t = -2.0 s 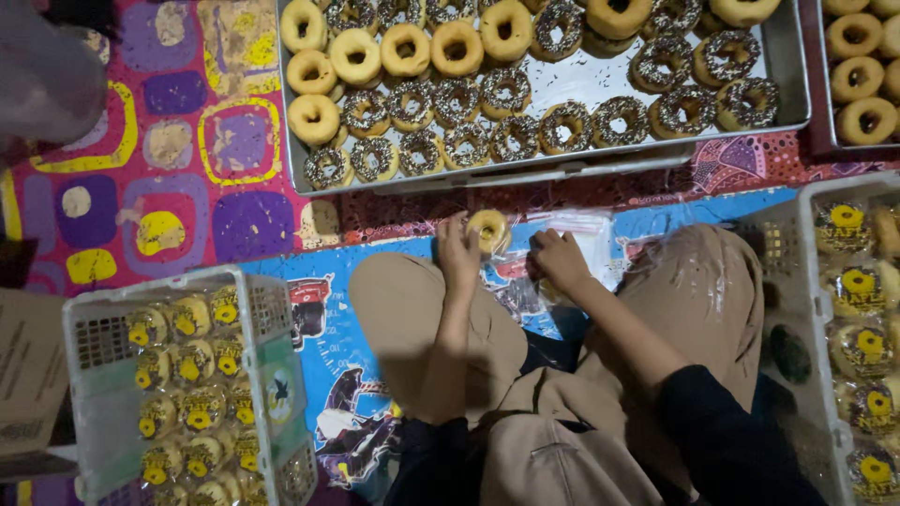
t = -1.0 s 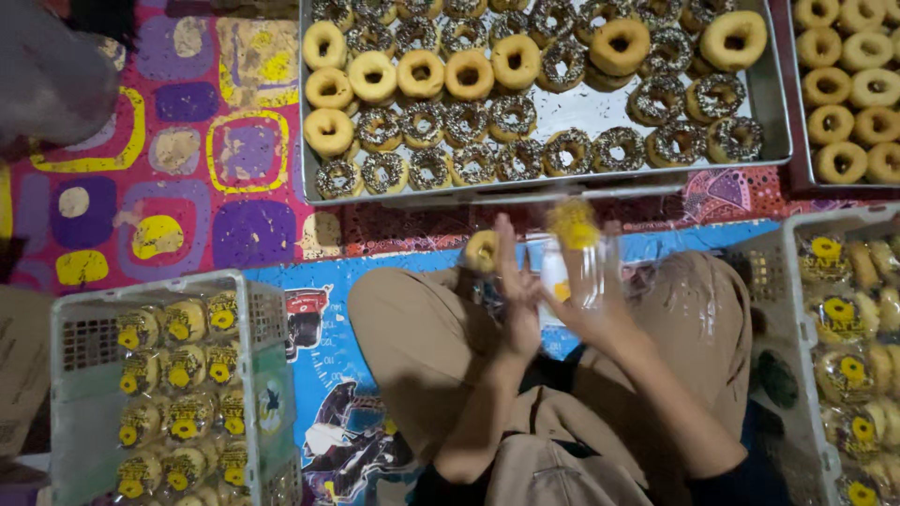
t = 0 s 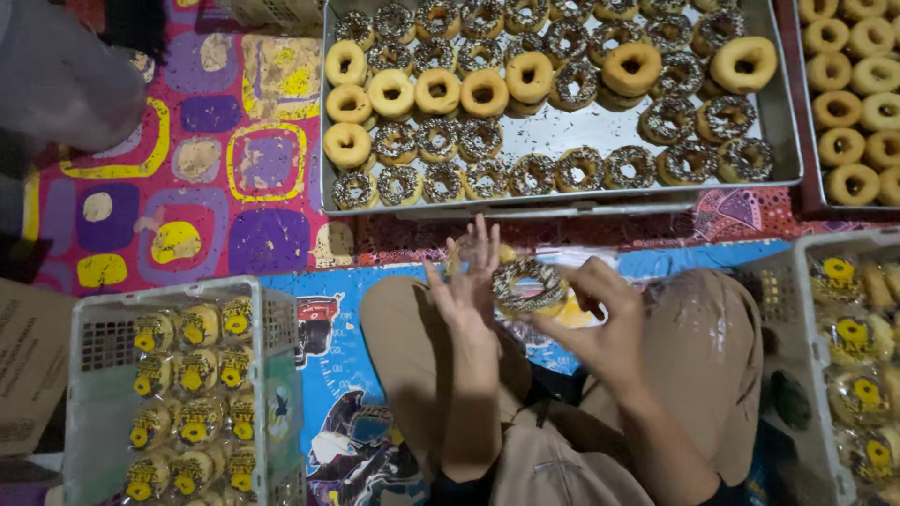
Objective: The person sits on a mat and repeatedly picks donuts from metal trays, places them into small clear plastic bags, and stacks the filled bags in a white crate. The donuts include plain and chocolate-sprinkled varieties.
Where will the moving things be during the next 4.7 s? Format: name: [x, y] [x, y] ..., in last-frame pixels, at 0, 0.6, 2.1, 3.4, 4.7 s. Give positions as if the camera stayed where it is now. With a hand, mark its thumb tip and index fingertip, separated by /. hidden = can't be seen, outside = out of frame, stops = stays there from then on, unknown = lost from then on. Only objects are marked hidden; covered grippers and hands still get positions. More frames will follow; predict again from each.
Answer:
chocolate-sprinkled donut: [527, 287] [534, 298] [515, 343] [471, 354] [559, 332]
clear plastic bag with yellow logo: [468, 263] [532, 292] [514, 338] [468, 349] [556, 328]
left hand: [421, 256]/[443, 234] [505, 277]/[520, 256] [479, 307]/[487, 299] [452, 354]/[450, 344] [481, 299]/[509, 254]
right hand: [536, 315]/[556, 276] [556, 343]/[553, 336] [510, 331]/[511, 284] [499, 336]/[491, 343] [559, 345]/[568, 318]

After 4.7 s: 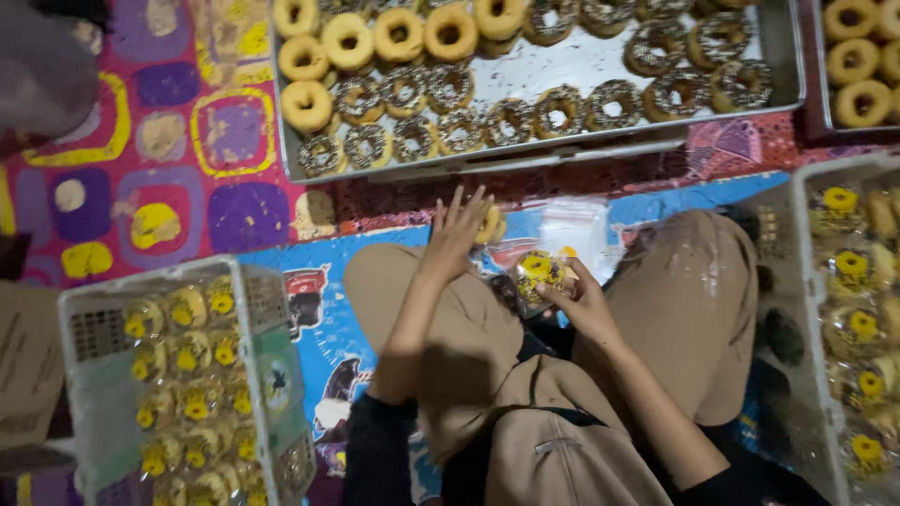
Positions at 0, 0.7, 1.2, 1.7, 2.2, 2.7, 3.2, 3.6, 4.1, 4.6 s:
bagged donut: [488, 225] [618, 287] outside hidden hidden hidden hidden hidden hidden hidden
bagged donuts: hidden [522, 212] [522, 212] [519, 212] [517, 227] [711, 307] outside outside stops
chocolate-sprinkled donut: [541, 277] [600, 287] [856, 240] outside outside stops
clear plastic bag with yellow logo: [539, 273] [599, 287] [852, 241] outside outside stops
clear plastic bag with yellow logo: hidden hidden hidden hidden hidden hidden hidden [577, 236] [562, 248] [558, 248]
left hand: [463, 249]/[488, 200] [576, 260]/[614, 270] [695, 290]/[701, 264] [504, 255]/[511, 193] [511, 251]/[511, 209] [665, 263]/[706, 280] [563, 208]/[617, 217] [422, 256]/[446, 243] [436, 255]/[457, 246] [445, 256]/[461, 247]
right hand: [543, 290]/[552, 262] [647, 270]/[646, 249] [839, 258]/outside [892, 213]/outside [864, 305]/outside [712, 337]/[747, 269] [889, 252]/outside [673, 241]/[673, 232] [563, 243]/[560, 226] [563, 229]/[561, 222]

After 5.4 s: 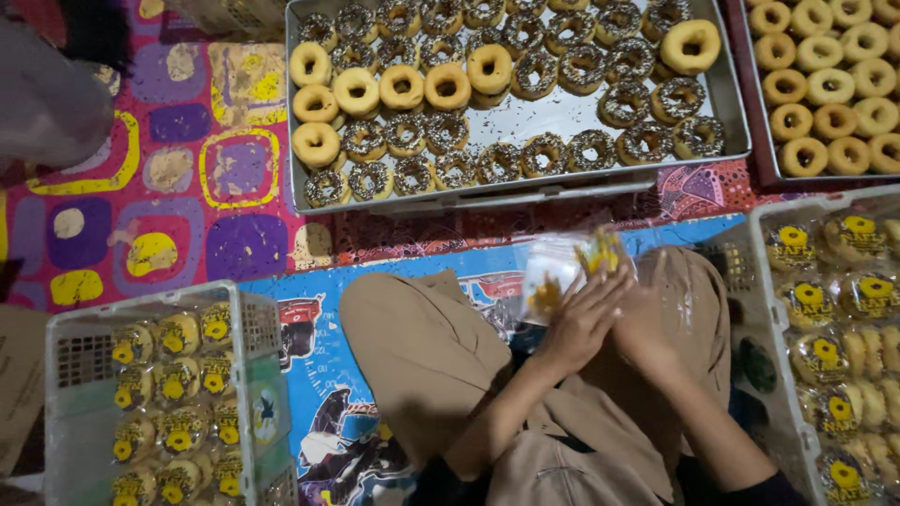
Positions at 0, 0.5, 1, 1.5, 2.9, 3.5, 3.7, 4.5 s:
chocolate-sprinkled donut: [447, 132] [449, 129] [471, 166] [476, 250] [556, 333] [497, 304] [498, 326] [439, 333]
clear plastic bag with yellow logo: [600, 257] [371, 249] [405, 241] [460, 239] [561, 340] [497, 311] [497, 323] [439, 326]
left hand: [613, 310]/[614, 288] [343, 253]/[346, 242] [368, 247]/[385, 228] [431, 245]/[440, 211] [547, 343]/[543, 341] [488, 334]/[445, 297] [456, 314]/[455, 284] [401, 290]/[409, 301]
right hand: [598, 295]/[591, 263] [434, 148]/[479, 134] [468, 180]/[486, 142] [493, 288]/[504, 241] [563, 343]/[558, 326] [492, 328]/[503, 254] [488, 331]/[490, 268] [452, 278]/[452, 279]

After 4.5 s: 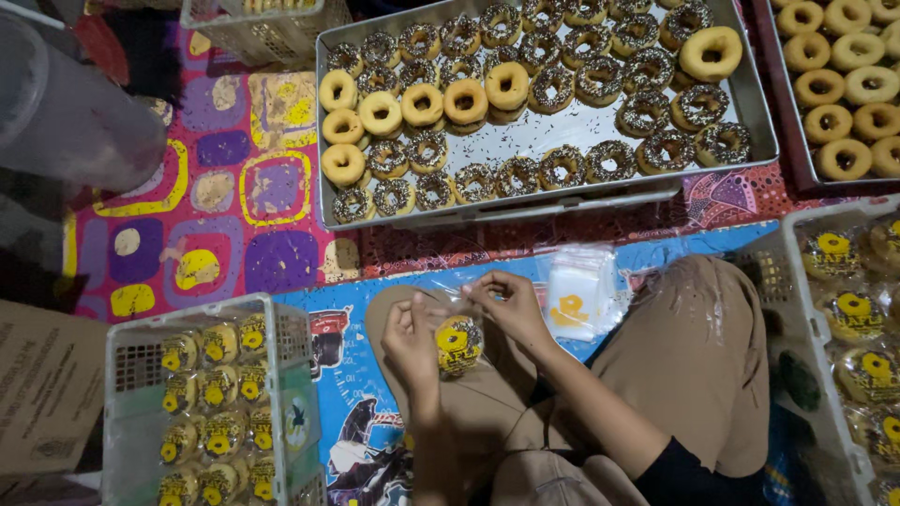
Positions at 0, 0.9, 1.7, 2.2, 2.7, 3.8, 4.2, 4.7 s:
chocolate-sprinkled donut: [456, 343] [520, 271] stops
clear plastic bag with yellow logo: [456, 335] [520, 271] stops
chocolate-sprinkled donut: [644, 112] [644, 112] [644, 112] [653, 96] [628, 149] [577, 329] [611, 374] [582, 347]
clear plastic bag with yellow logo: [577, 292] [581, 295] [671, 243] [489, 253] [502, 234] [568, 329] [609, 369] [582, 348]
left hand: [419, 299]/[427, 311] [512, 268]/[499, 272] [648, 305]/[643, 264] [464, 246]/[474, 243] [469, 227]/[503, 208] [530, 294]/[532, 268] [611, 345]/[620, 349] [581, 343]/[583, 340]
right hand: [469, 289]/[469, 290] [585, 281]/[587, 271] [634, 275]/[655, 239] [653, 115]/[693, 83] [636, 172]/[661, 118] [592, 354]/[587, 328] [637, 353]/[627, 325] [606, 349]/[597, 328]

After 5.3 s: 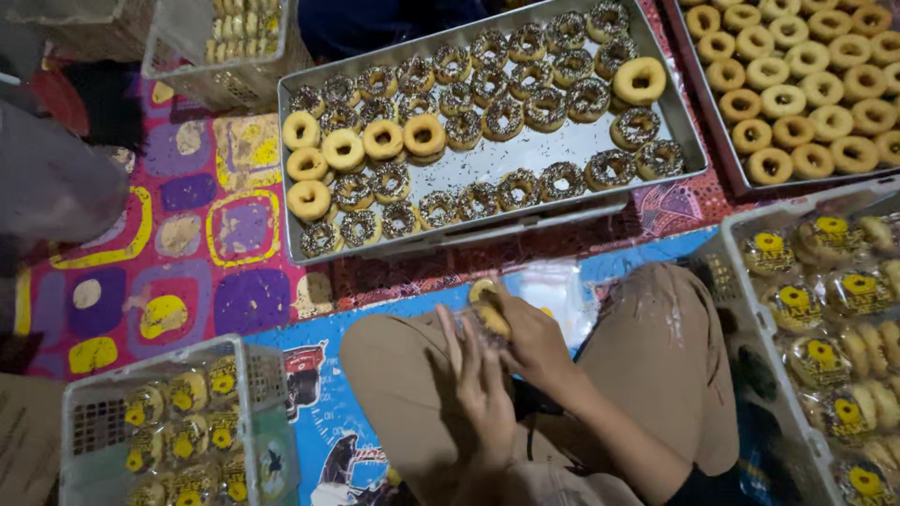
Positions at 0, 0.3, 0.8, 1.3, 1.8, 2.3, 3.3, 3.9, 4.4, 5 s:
chocolate-sprinkled donut: [491, 320] [488, 368] [465, 376] [425, 396] [495, 298] stops
clear plastic bag with yellow logo: [488, 320] [489, 360] [463, 368] [425, 397] [495, 299] stops
sprinkled donut with plain golden underside: [640, 80] [640, 80] [640, 80] [640, 80] [640, 80] [640, 80] [634, 49] [544, 313] [526, 330] [537, 318]
clear plastic bag with yellow logo: hidden hidden hidden [552, 303] [552, 307] [572, 287] [428, 292] [486, 279] [486, 291] [537, 310]
left hand: [480, 345]/[457, 313] [461, 324]/[481, 323] [417, 339]/[427, 338] [403, 390]/[403, 400] [485, 292]/[466, 286] [583, 300]/[588, 288] [400, 283]/[408, 264] [458, 278]/[475, 244] [477, 298]/[449, 253] [506, 291]/[505, 260]
right hand: [491, 346]/[500, 277] [486, 342]/[486, 300] [473, 328]/[469, 325] [487, 369]/[486, 376] [549, 315]/[549, 304] [580, 318]/[572, 296] [618, 79]/[646, 35] [554, 340]/[570, 304] [547, 350]/[557, 309] [560, 344]/[564, 335]

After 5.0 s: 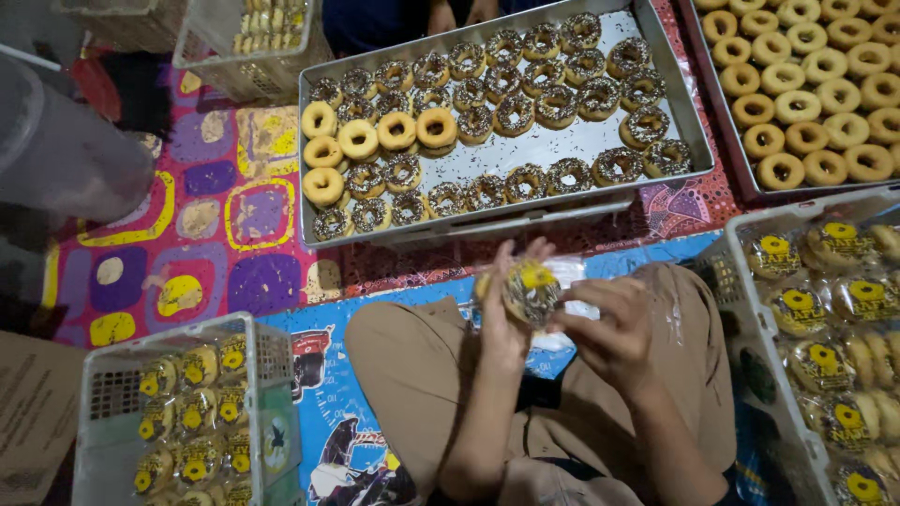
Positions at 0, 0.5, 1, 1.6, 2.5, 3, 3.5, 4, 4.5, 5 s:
sprinkled donut with plain golden underside: [532, 292] [555, 356] [489, 299] [480, 353] [445, 352] [495, 285] stops
clear plastic bag with yellow logo: [532, 285] [552, 351] [484, 295] [478, 343] [445, 353] [495, 285] stops
clear plastic bag with yellow logo: hidden hidden hidden hidden [557, 299] [544, 302] [576, 318] [540, 285] [243, 335] [276, 337]
left hand: [504, 269]/[505, 242] [545, 335]/[547, 335] [456, 296]/[460, 278] [459, 303]/[464, 304] [429, 349]/[422, 353] [480, 285]/[469, 268] [593, 311]/[596, 300] [491, 332]/[483, 276] [254, 310]/[241, 311] [294, 324]/[277, 318]
right hand: [553, 318]/[557, 308] [568, 337]/[543, 309] [605, 252]/[608, 216] [489, 307]/[488, 289] [504, 329]/[510, 333] [543, 308]/[545, 302] [596, 331]/[588, 315] [512, 345]/[521, 286] [416, 278]/[408, 260] [376, 179]/[407, 146]

